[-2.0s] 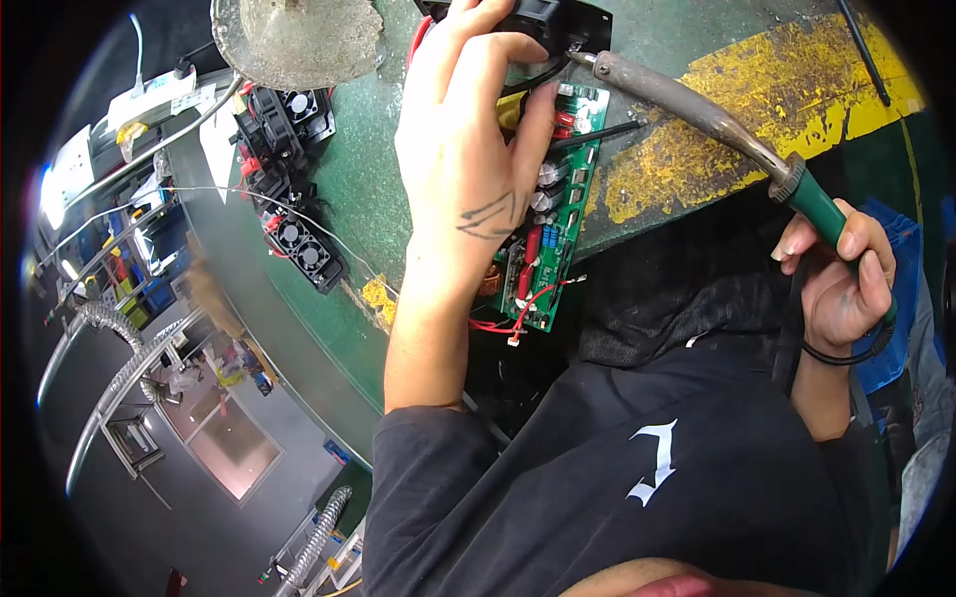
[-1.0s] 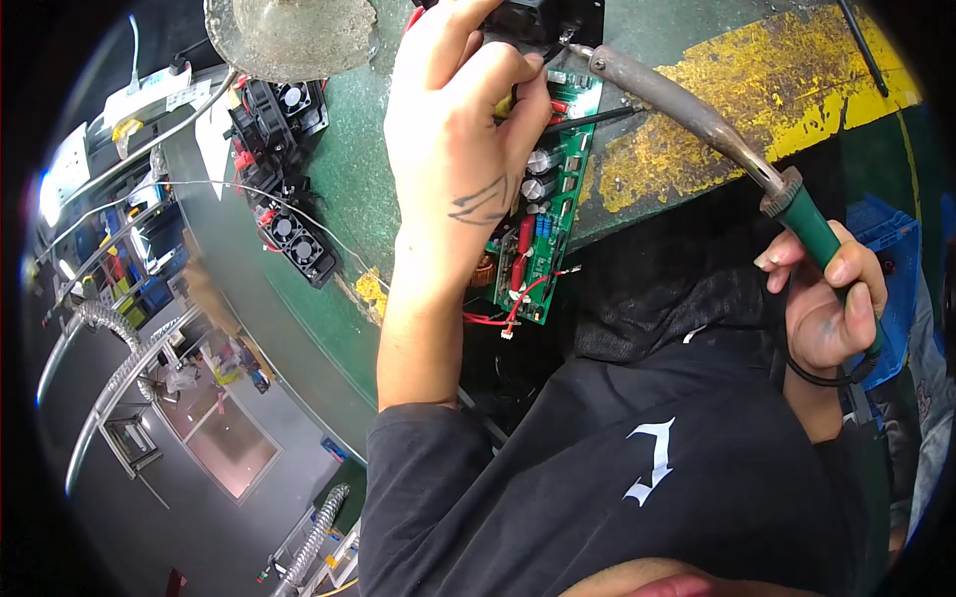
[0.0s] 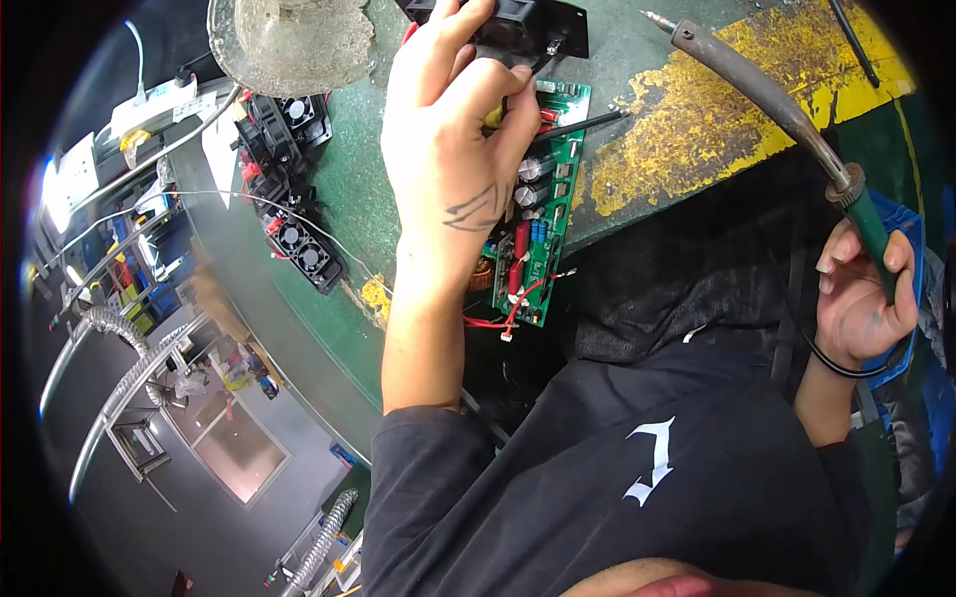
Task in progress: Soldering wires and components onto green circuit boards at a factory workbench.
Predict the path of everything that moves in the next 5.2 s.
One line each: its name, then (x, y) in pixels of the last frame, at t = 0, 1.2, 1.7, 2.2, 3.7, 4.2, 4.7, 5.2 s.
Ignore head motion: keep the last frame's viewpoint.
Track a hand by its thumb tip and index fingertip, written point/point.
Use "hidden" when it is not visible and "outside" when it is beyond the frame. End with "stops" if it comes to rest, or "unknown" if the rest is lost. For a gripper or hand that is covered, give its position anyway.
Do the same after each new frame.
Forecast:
green-handled soldering iron: (819, 146) (822, 147) (822, 148) (823, 148) (826, 147) (833, 143) (825, 160) (789, 143)
left hand: (517, 88)/(508, 79) (521, 87)/(510, 84) (521, 88)/(507, 85) (518, 84)/(505, 77) (484, 57)/(472, 49) (550, 136)/(531, 101) (515, 102)/(507, 74) (524, 93)/(511, 77)
right hand: (914, 275)/(886, 261) (916, 263)/(886, 252) (915, 261)/(889, 255) (917, 262)/(890, 250) (918, 267)/(891, 252) (923, 266)/(897, 250) (929, 281)/(898, 264) (918, 258)/(879, 238)

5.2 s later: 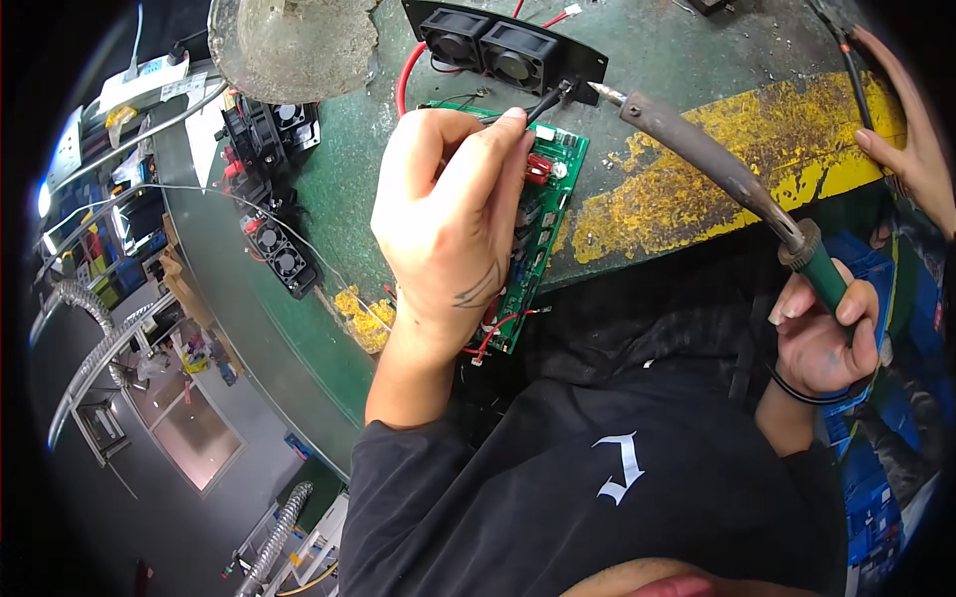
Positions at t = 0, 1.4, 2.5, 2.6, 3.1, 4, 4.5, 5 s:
green-handled soldering iron: (772, 213) (737, 207) (730, 212) (729, 212) (724, 234) (731, 222) (730, 219) (825, 201)
green circuit board with wired fan panel: (505, 227) (500, 244) stops
right hand: (878, 339)/(842, 316) (830, 340)/(801, 319) (817, 335)/(788, 325) (820, 330)/(790, 320) (782, 411)/(763, 362) (812, 379)/(782, 341) (816, 372)/(788, 338) (896, 352)/(867, 331)

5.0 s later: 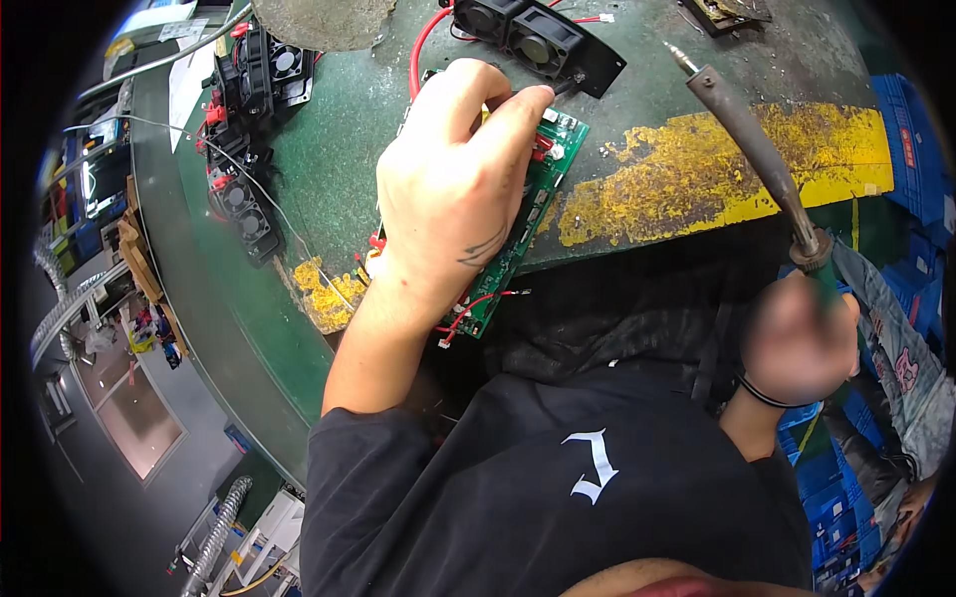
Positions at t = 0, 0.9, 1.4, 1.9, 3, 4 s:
green-handled soldering iron: (795, 209) (799, 206) (801, 209) (807, 212) (835, 226) (800, 161)
green circuit board with wired fan panel: (496, 212) (495, 211) (495, 210) (493, 206) (478, 200) (236, 425)
left hand: (526, 122)/(541, 97) (525, 124)/(542, 98) (525, 119)/(537, 95) (504, 99)/(490, 74) (449, 95)/(437, 85) (182, 425)/(185, 423)
right hand: (860, 340)/(833, 321) (858, 328)/(835, 314) (859, 329)/(836, 318) (862, 337)/(839, 319) (867, 351)/(852, 337) (880, 326)/(864, 308)

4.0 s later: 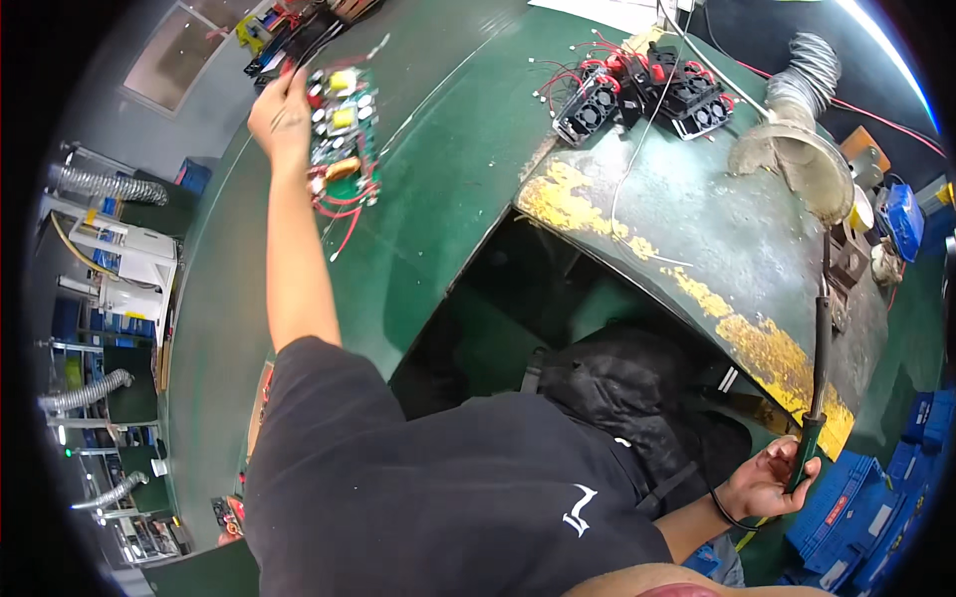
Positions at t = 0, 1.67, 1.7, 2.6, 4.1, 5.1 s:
green-handled soldering iron: (819, 381) (772, 326) (774, 329) (781, 345) (805, 351) (811, 352)
green circuit board with wired fan panel: (342, 137) (320, 126) stops
green circuit board with wired fan panel: hidden outside outside (472, 13) (413, 97) (380, 112)
left hand: (302, 70)/(294, 75) (466, 7)/(460, 4) (465, 6)/(456, 1) (430, 26)/(425, 30) (364, 139)/(370, 111) (366, 128)/(346, 134)
right hand: (811, 487)/(812, 463) (789, 400)/(779, 385) (793, 404)/(784, 390) (803, 423)/(792, 410) (814, 450)/(809, 422) (815, 449)/(815, 420)

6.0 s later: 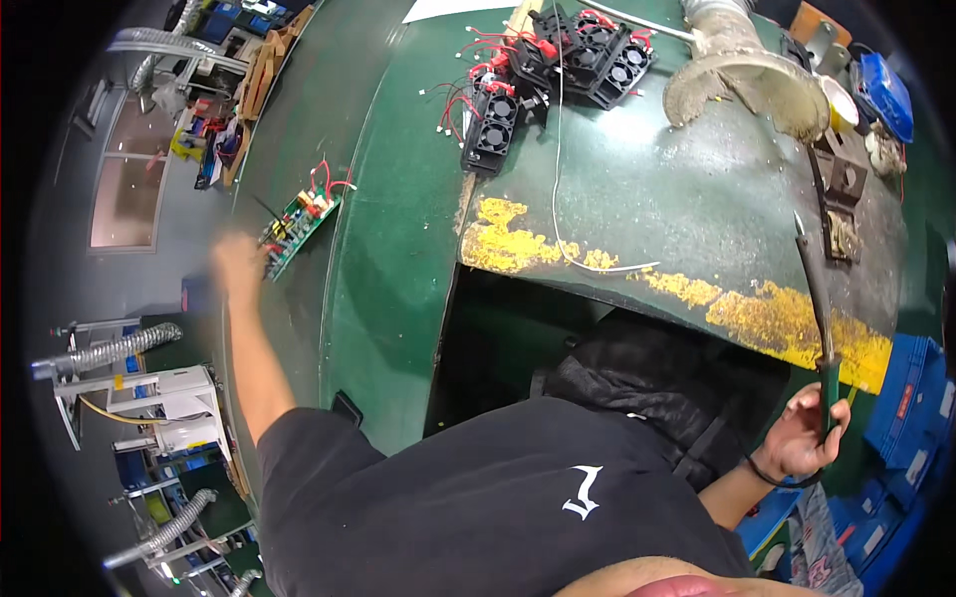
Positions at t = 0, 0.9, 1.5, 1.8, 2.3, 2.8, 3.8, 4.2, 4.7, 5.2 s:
green-handled soldering iron: (823, 325) (846, 424) (846, 430) (845, 417) (853, 407) (835, 442) (833, 387) (829, 370) stops
green circuit board with wired fan panel: (297, 231) (666, 255) (751, 253) (716, 246) (711, 239) stops
long silver solder wire: (557, 164) (557, 164) (557, 164) (557, 164) (557, 164) (606, 170) (715, 193) stops
left hand: (269, 248)/(255, 250) (571, 200)/(608, 202) (761, 187)/(777, 191) (729, 187)/(749, 191) (551, 256)/(563, 221) (503, 277)/(505, 208) (761, 301)/(785, 286) stops
right hand: (838, 435)/(831, 407) (812, 520)/(818, 494) (815, 521)/(821, 496) (823, 511)/(826, 487) (838, 499)/(839, 477) (809, 534)/(815, 509) (852, 466)/(841, 449) (854, 446)/(841, 431) stops

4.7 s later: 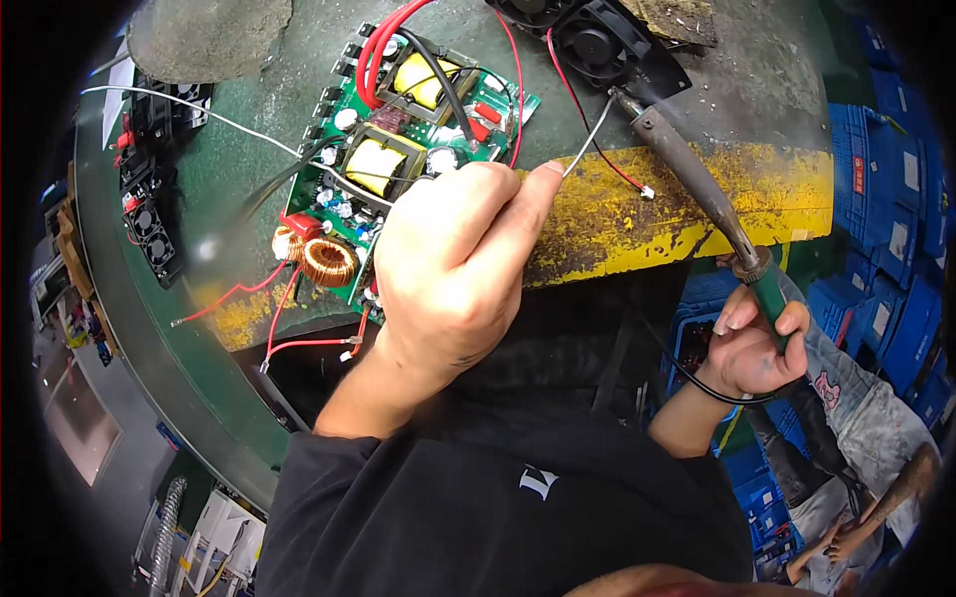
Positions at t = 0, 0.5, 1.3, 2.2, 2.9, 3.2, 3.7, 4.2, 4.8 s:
green-handled soldering iron: (730, 228) (734, 229) (751, 226) (747, 225) (749, 235) (760, 254) (769, 294) (739, 305) (702, 252)
green circuit board with wired fan panel: (388, 172) (388, 172) (388, 172) (388, 172) (388, 172) (388, 172) (388, 172) (384, 199) (391, 205)
long silver solder wire: (296, 154) (298, 152) (286, 145) (297, 147) (288, 152) (279, 138) (287, 58) (292, 83) (299, 87)
left hand: (524, 215)/(545, 169) (523, 213)/(544, 169) (524, 205)/(550, 158) (531, 204)/(558, 157) (535, 204)/(556, 158) (565, 116)/(603, 68) (593, 38)/(585, 19) (572, 60)/(582, 37) (571, 68)/(606, 31)
right hand: (807, 341)/(778, 326) (809, 345)/(779, 328) (817, 341)/(793, 332) (816, 337)/(792, 328) (816, 353)/(788, 337) (808, 383)/(788, 367) (798, 415)/(781, 395) (779, 426)/(758, 403) (761, 394)/(735, 363)

